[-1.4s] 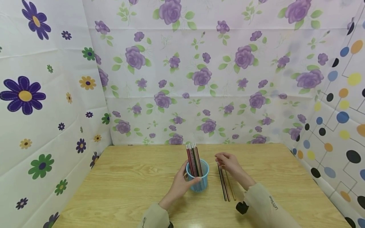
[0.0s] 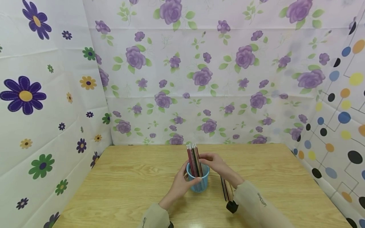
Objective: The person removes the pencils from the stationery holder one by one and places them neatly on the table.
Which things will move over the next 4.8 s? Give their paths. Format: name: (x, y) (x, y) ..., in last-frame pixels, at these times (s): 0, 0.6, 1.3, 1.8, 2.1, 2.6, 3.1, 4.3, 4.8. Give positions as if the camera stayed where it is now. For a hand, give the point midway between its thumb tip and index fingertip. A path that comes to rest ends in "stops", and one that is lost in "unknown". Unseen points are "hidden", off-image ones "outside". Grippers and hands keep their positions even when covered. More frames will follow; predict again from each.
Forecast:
red striped pencil: (200, 162) (202, 164) (204, 159) (206, 156) (208, 154) (210, 154) (213, 153) (219, 163) (220, 166)
right hand: (195, 156) (199, 155) (201, 151) (203, 146) (205, 145) (208, 145) (211, 142) (217, 152) (217, 154)

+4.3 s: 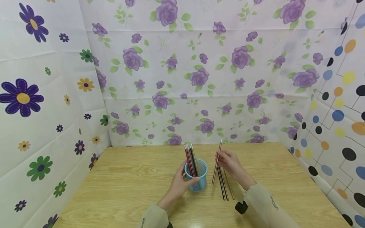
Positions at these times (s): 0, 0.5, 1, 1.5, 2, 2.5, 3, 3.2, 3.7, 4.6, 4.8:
red striped pencil: (217, 162) (218, 165) (220, 167) (224, 169) (228, 170) (232, 171) (234, 172) (235, 172) (234, 177) (229, 177) (227, 178)
right hand: (214, 151) (214, 154) (216, 155) (219, 157) (222, 158) (225, 158) (228, 158) (228, 159) (228, 166) (223, 167) (222, 167)

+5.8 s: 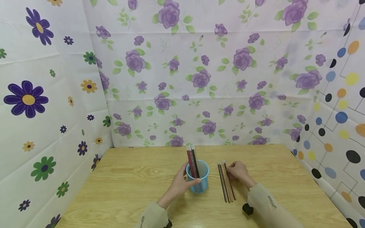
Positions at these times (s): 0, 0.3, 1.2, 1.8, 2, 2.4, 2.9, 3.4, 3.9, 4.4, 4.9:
tan wooden pencil: hidden (197, 163) (197, 163) (197, 163) (197, 163) (197, 163) (198, 163) (200, 162) (202, 160) (204, 157) (211, 155)
right hand: (225, 167) (223, 163) (209, 157) (199, 155) (196, 155) (194, 158) (194, 157) (196, 155) (199, 151) (202, 149) (209, 145)

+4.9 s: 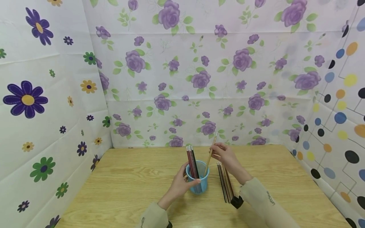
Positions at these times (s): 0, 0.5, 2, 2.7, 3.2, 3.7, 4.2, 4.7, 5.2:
tan wooden pencil: (210, 155) (218, 153) (227, 171) (232, 176) (232, 179) (231, 179) (231, 180) stops
right hand: (209, 145) (218, 143) (224, 160) (226, 166) (227, 168) (225, 168) (223, 162) (212, 157) (205, 154)

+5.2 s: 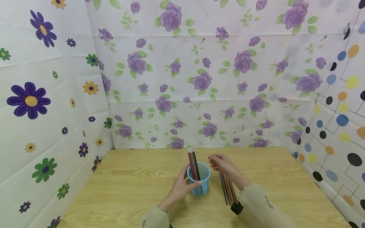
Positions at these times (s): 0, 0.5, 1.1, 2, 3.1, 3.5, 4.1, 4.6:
dark green pencil: (197, 167) (197, 167) (201, 167) (206, 164) (212, 158) (217, 158) (220, 158) (224, 162)
right hand: (207, 156) (198, 155) (198, 156) (205, 151) (214, 144) (219, 143) (222, 144) (225, 148)

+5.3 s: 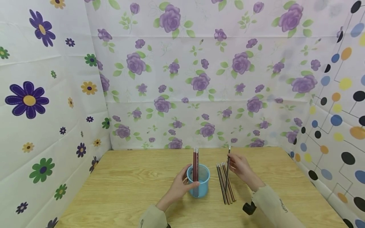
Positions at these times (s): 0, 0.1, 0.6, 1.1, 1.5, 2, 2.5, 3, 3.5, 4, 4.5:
dark green pencil: (228, 168) (229, 169) (233, 174) (235, 178) (234, 179) (232, 181) (233, 183) (233, 183) hidden hidden hidden
right hand: (225, 153) (225, 154) (227, 157) (228, 162) (227, 163) (228, 165) (225, 164) (211, 158) (198, 158) (194, 160) (194, 160)

